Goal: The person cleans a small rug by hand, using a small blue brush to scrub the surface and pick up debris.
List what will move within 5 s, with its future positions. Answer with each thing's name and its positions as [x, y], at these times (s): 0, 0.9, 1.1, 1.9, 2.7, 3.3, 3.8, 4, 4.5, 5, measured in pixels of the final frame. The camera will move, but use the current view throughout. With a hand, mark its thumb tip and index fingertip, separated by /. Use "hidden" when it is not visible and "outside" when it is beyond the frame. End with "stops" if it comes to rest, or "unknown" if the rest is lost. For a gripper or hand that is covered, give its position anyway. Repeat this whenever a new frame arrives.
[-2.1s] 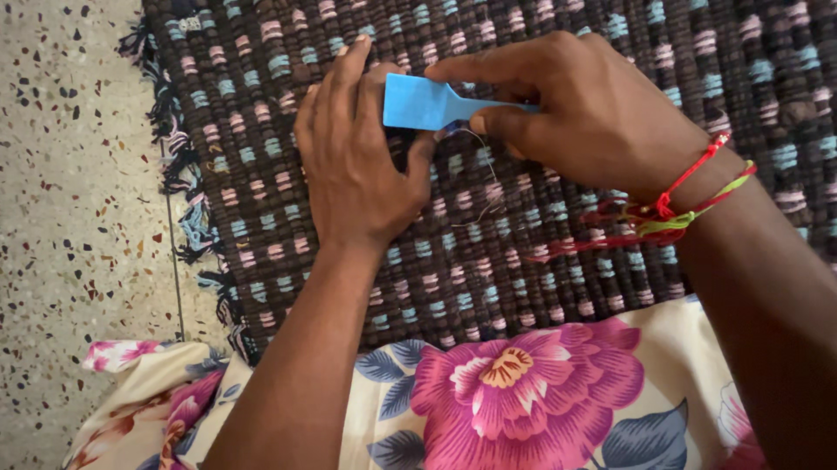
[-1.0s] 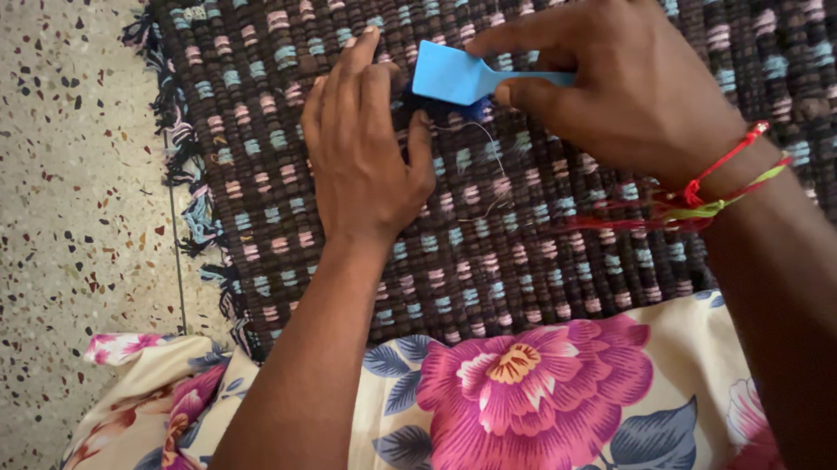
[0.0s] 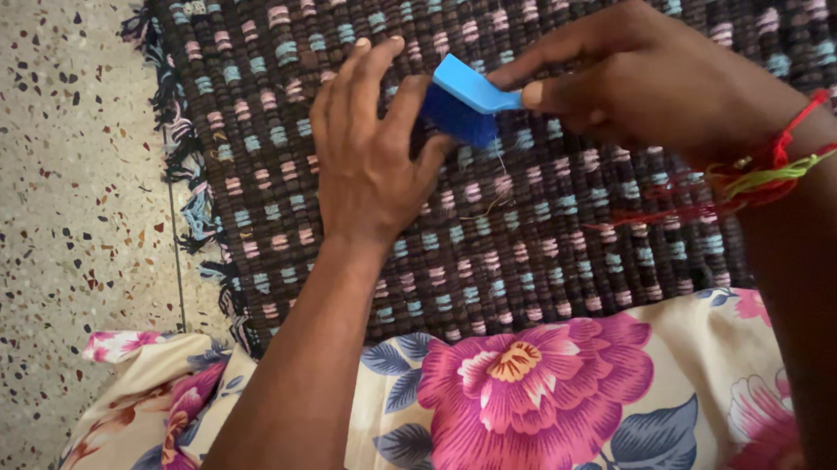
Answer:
small blue brush: [471, 98] [511, 23] [537, 13] [532, 12] [496, 27] [536, 39] [538, 99] [505, 141] [483, 165] [488, 140]
left hand: [453, 136]/[420, 82] [404, 101]/[416, 87] [403, 102]/[413, 88] [402, 105]/[409, 91] [399, 104]/[403, 92] [395, 108]/[402, 91] [396, 110]/[402, 94] stops
right hand: [535, 92]/[506, 93] [561, 32]/[567, 18] [560, 32]/[578, 4] [552, 38]/[590, 7] [529, 44]/[543, 5] [580, 55]/[587, 54] [577, 116]/[594, 119] [544, 137]/[560, 142] [538, 152]/[553, 148] [549, 130]/[568, 130]

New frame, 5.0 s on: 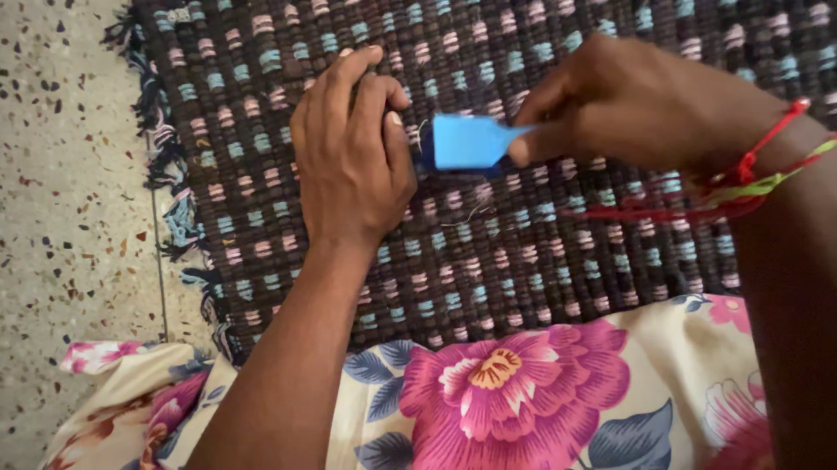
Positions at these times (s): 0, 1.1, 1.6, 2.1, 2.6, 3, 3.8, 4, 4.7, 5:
small blue brush: [476, 141] [538, 61] [499, 96] [505, 80] [463, 118] [487, 87] [529, 37] [456, 87] [558, 17] [467, 65]
left hand: [387, 117]/[394, 100] [375, 113]/[389, 91] [373, 111]/[386, 93] [371, 115]/[386, 89] [373, 107]/[386, 92] [371, 112]/[385, 93] [360, 117]/[383, 85] [359, 119]/[384, 85] [357, 108]/[382, 87] [354, 107]/[378, 86]
right hand: [535, 131]/[555, 131] [576, 87]/[591, 77] [544, 107]/[563, 110] [556, 96]/[573, 84] [524, 119]/[541, 111] [539, 100]/[552, 88] [569, 57]/[575, 73] [518, 100]/[527, 95] [574, 19]/[582, 33] [534, 87]/[539, 83]

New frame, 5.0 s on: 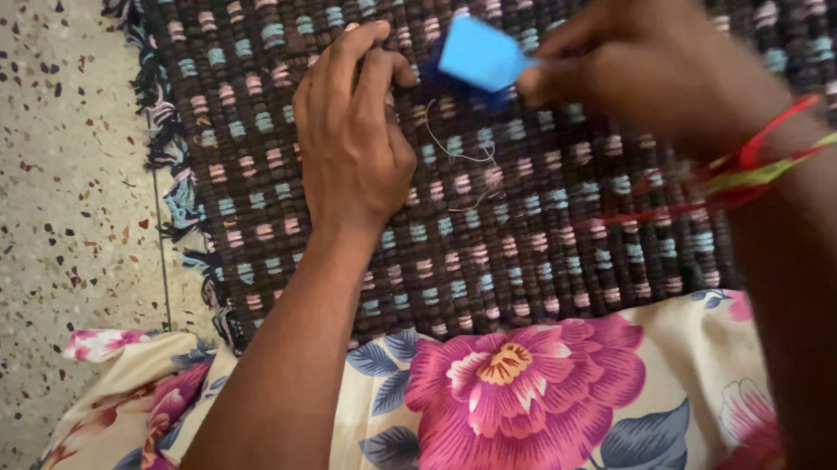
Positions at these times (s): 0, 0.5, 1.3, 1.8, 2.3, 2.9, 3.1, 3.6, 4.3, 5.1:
small blue brush: [487, 59] [523, 38] [457, 99] [494, 66] [540, 30] [550, 28] [446, 98] [491, 59] [514, 22] [471, 62]
left hand: [371, 99]/[396, 78] [370, 92]/[395, 72] [383, 87]/[397, 71] [380, 85]/[395, 71] [383, 85]/[395, 75] [378, 78]/[387, 67] [376, 78]/[388, 66] [368, 83]/[388, 68] [374, 79]/[391, 68] [360, 90]/[390, 64]
right hand: [554, 83]/[559, 79] [572, 56]/[586, 64] [546, 106]/[546, 111] [555, 72]/[559, 83] [576, 56]/[592, 59] [579, 64]/[567, 70] [518, 110]/[524, 115] [550, 72]/[548, 73] [552, 34]/[553, 14] [518, 84]/[505, 39]

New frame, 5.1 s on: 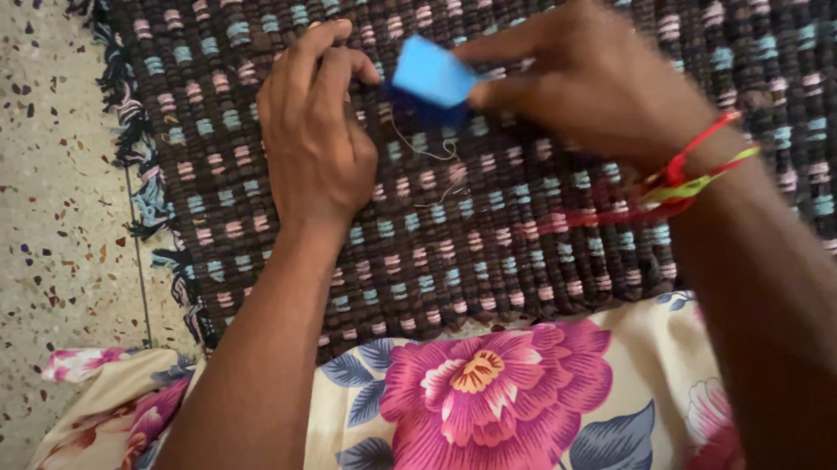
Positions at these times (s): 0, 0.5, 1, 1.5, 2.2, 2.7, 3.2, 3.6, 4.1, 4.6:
small blue brush: [437, 78] [453, 98] [477, 39] [449, 66] [491, 61] [490, 45] [501, 28] [460, 62] [481, 29] [480, 35]
dark woven rug with pink and blue checks: [459, 132] [459, 132] [477, 135] [493, 100] [463, 100] stops
left hand: [330, 106]/[359, 80] [368, 212]/[336, 159] [373, 204]/[336, 140] [371, 131]/[371, 102] [320, 139]/[313, 89] stops
right hand: [483, 99]/[469, 55] [489, 114]/[468, 74] [507, 64]/[515, 7] [498, 100]/[485, 45] [525, 93]/[504, 61] [535, 79]/[517, 42] [532, 66]/[518, 26] [502, 87]/[486, 53] [503, 64]/[502, 13] [510, 66]/[506, 22]

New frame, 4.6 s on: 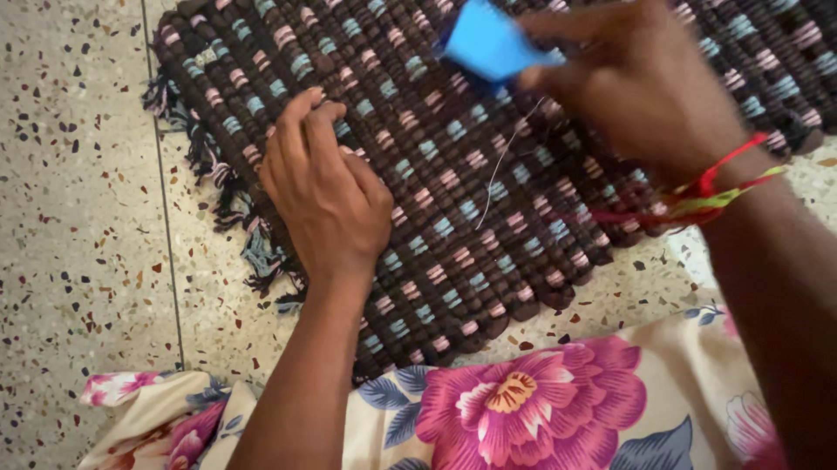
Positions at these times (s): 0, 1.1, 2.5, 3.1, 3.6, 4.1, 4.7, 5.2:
small blue brush: [497, 47] [505, 30] [530, 35] [498, 60] [539, 33] [531, 36] [521, 40] [484, 74]
left hand: [346, 152]/[339, 108] [338, 142]/[334, 99] stops
right hand: [529, 75]/[523, 32] [531, 69]/[526, 17] [540, 69]/[544, 17] [516, 81]/[513, 35] [560, 62]/[586, 34] unknown

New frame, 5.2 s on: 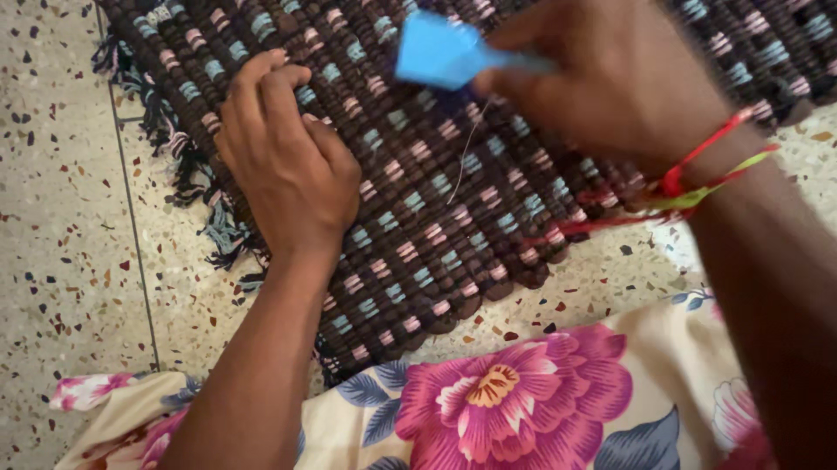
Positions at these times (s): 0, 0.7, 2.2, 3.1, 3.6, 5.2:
small blue brush: [455, 55] [475, 23] [410, 112] [428, 99] [482, 45] [418, 94]
left hand: [309, 125]/[303, 85] [307, 127]/[303, 85] [305, 128]/[302, 90] [297, 113]/[291, 74] [287, 114]/[289, 68] [287, 103]/[286, 57]
right hand: [488, 86]/[499, 51] [489, 54]/[505, 13] [450, 131]/[443, 110] [473, 123]/[479, 92] [509, 74]/[524, 38] [465, 109]/[477, 69]

